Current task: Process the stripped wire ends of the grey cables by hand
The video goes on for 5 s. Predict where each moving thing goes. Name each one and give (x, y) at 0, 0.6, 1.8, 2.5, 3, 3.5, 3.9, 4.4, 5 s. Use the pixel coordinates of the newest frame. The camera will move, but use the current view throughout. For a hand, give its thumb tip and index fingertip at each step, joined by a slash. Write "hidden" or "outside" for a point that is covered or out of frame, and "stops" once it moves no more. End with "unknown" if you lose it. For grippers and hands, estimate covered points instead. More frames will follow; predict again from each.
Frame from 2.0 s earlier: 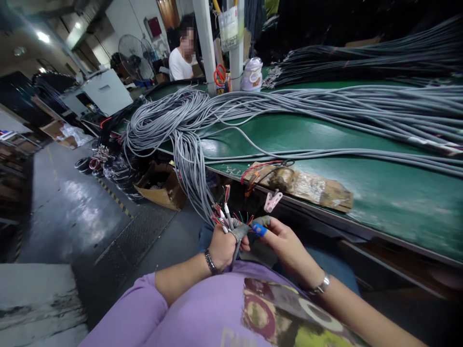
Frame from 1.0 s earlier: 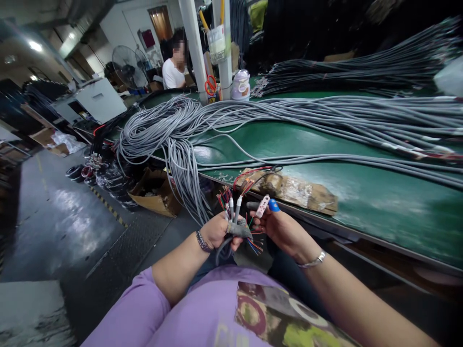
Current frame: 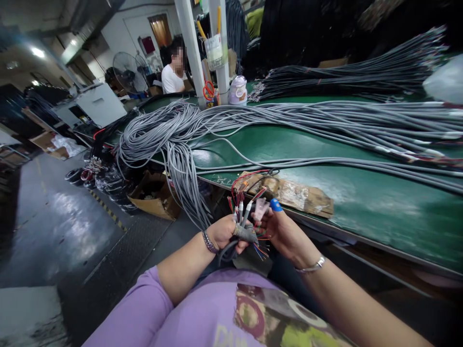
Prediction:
bunch of grey cables with stripped ends: (240, 218) (235, 219) (238, 216) (233, 226) (233, 221) (232, 224) (232, 221) (233, 222) (227, 227)
left hand: (256, 235)/(250, 238) (258, 231)/(249, 235) (258, 229)/(251, 233) (257, 235)/(248, 242) (258, 227)/(250, 232) (255, 232)/(246, 238) (254, 226)/(248, 232) (257, 225)/(251, 235) (248, 226)/(243, 234)

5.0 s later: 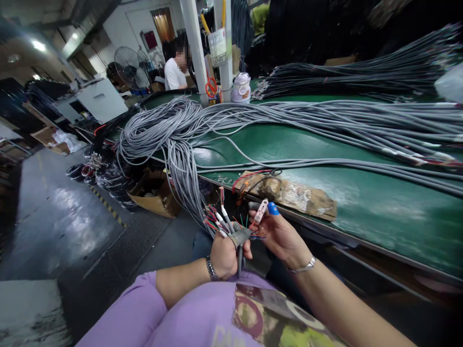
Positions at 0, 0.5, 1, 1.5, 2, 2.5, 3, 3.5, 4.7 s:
bunch of grey cables with stripped ends: (227, 227) (231, 224) (233, 224) (228, 229) (246, 241) (234, 232) (227, 231) (231, 233) (220, 225)
left hand: (249, 227)/(243, 234) (253, 223)/(248, 235) (256, 225)/(249, 238) (248, 230)/(244, 239) (274, 259)/(259, 263) (256, 236)/(252, 248) (250, 235)/(250, 245) (253, 238)/(251, 247) (241, 224)/(239, 234)
right hand: (268, 203)/(259, 208) (272, 203)/(255, 209) (269, 200)/(256, 206) (279, 210)/(255, 220) (251, 242)/(253, 248) (255, 237)/(257, 241) (250, 226)/(246, 232) (243, 232)/(246, 237) (245, 243)/(251, 246)

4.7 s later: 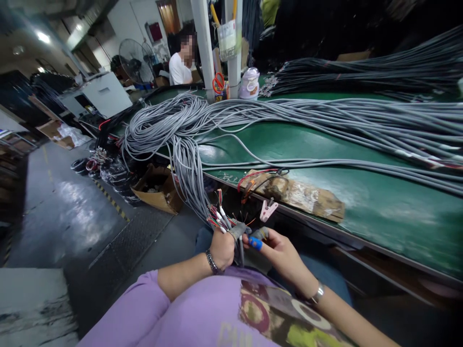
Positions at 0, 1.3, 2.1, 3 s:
bunch of grey cables with stripped ends: (225, 223) (245, 215) (241, 219) (239, 222)
left hand: (246, 222)/(243, 232) (268, 232)/(258, 233) (268, 227)/(258, 234) (262, 224)/(257, 233)
right hand: (250, 241)/(255, 244) (282, 199)/(262, 208) (272, 198)/(261, 204) (273, 199)/(260, 205)

